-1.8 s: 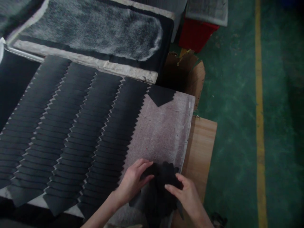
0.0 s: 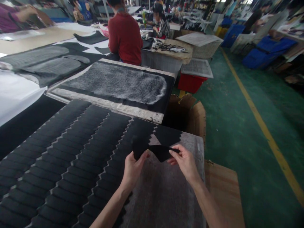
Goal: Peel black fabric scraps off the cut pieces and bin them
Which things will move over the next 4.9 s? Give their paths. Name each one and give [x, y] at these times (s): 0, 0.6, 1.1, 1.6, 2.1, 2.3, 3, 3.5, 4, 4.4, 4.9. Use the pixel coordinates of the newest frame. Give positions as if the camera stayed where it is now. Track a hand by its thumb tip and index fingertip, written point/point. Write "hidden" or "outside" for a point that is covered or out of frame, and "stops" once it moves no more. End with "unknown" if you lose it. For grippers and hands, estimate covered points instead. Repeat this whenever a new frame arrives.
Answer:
black pointed fabric piece: [162, 153] [164, 145] [164, 145] [165, 145] [165, 145] [165, 145] [166, 146] [167, 142] [167, 142] stops
black pointed fabric piece: [140, 151] [142, 154] [153, 160] [159, 160] [160, 158] [159, 158] [165, 157] [164, 153] [164, 152] [163, 153] [158, 152]
left hand: [148, 152]/[147, 156] [148, 160]/[146, 163] [153, 166]/[154, 166] [157, 165]/[160, 161] [157, 163]/[160, 159] [158, 162]/[162, 156] [158, 155]/[163, 149] [154, 153]/[163, 146] [154, 152]/[162, 145] stops
right hand: [169, 150]/[171, 150] [170, 142]/[172, 143] [170, 142]/[172, 143] [170, 141]/[173, 142] [169, 141]/[172, 142] [169, 141]/[172, 142] [172, 142]/[173, 145] [174, 143]/[176, 148] [174, 143]/[177, 148] [175, 143]/[179, 147] [180, 145]/[181, 145]

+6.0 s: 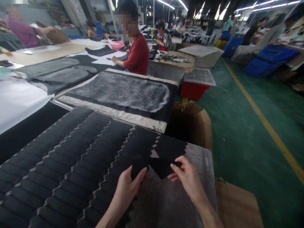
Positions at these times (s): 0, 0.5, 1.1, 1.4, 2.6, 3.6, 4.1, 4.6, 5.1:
black pointed fabric piece: [163, 167] [165, 164] [166, 164] [167, 164] [170, 163] [169, 162] [165, 161] [165, 161] [169, 160]
black pointed fabric piece: [139, 166] [141, 169] [150, 170] hidden hidden hidden hidden hidden hidden
left hand: [147, 169]/[144, 177] [147, 172]/[145, 177] [151, 178]/[155, 176] [153, 177]/[161, 172] [149, 176]/[161, 170] [148, 176]/[160, 169] [149, 176]/[158, 167] [152, 175]/[160, 168] [152, 172]/[160, 168]
right hand: [171, 162]/[175, 163] [173, 161]/[177, 162] [174, 161]/[177, 162] [174, 161]/[177, 163] [178, 161]/[179, 168] [172, 160]/[170, 162] [172, 158]/[172, 159] [171, 158]/[171, 160] [177, 160]/[179, 165]

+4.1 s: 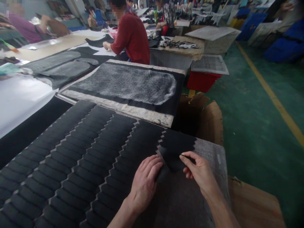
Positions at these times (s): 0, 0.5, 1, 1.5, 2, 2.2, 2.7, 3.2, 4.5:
black pointed fabric piece: hidden hidden hidden hidden [158, 167] [166, 192] [170, 167] [172, 168] [174, 167]
left hand: [155, 173]/[164, 164] [158, 172]/[167, 165] [158, 169]/[166, 165] [157, 170]/[166, 166] [160, 175]/[163, 176] [168, 193]/[164, 200] [159, 165]/[158, 168] [160, 170]/[161, 168] [163, 177]/[167, 166]
right hand: [180, 155]/[180, 155] [179, 155]/[179, 156] [186, 157]/[188, 162] [189, 157]/[192, 164] [186, 166]/[189, 155] [174, 181]/[176, 176] [181, 164]/[181, 166] [182, 165]/[183, 168] [183, 164]/[185, 167]

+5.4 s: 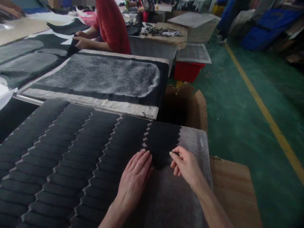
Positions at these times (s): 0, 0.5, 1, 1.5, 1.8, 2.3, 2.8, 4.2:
black pointed fabric piece: hidden hidden hidden hidden hidden hidden outside [204, 139]
left hand: [150, 167]/[153, 156] [149, 167]/[153, 157] [150, 167]/[154, 156] [151, 167]/[155, 156] [151, 167]/[155, 155] [153, 168]/[154, 158] [144, 219]/[149, 205] [190, 155]/[197, 153]
right hand: [171, 153]/[171, 156] [171, 152]/[172, 156] [171, 151]/[171, 155] [173, 152]/[175, 156] [175, 152]/[179, 156] [181, 211]/[180, 211] outside [208, 136]/[208, 137]

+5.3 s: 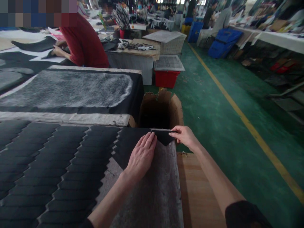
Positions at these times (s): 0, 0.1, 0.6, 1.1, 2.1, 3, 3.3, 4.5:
black pointed fabric piece: hidden hidden hidden hidden outside [161, 174] [160, 146] [161, 142]
left hand: [152, 149]/[158, 137] [152, 149]/[158, 137] [152, 149]/[158, 137] [152, 150]/[158, 138] [141, 154]/[146, 148] [151, 162]/[149, 162] [144, 154]/[144, 151] [143, 155]/[145, 152]
right hand: [169, 134]/[171, 134] [169, 134]/[171, 134] [170, 132]/[174, 133] [170, 131]/[175, 133] outside [161, 168]/[163, 170] [160, 141]/[162, 144] [159, 136]/[162, 138]

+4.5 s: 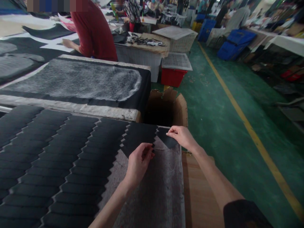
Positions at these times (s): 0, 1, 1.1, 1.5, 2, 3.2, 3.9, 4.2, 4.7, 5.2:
left hand: [152, 150]/[152, 147] [158, 150]/[164, 140] [158, 150]/[164, 140] [158, 150]/[164, 140] [157, 151]/[166, 140] [159, 147]/[166, 137] [155, 146]/[162, 139] [137, 185]/[145, 178] outside outside
right hand: [167, 134]/[169, 136] [182, 131]/[182, 131] [180, 133]/[181, 132] [180, 133]/[184, 132] [181, 136]/[184, 133] [186, 139]/[188, 136] [177, 170]/[178, 163] outside outside outside

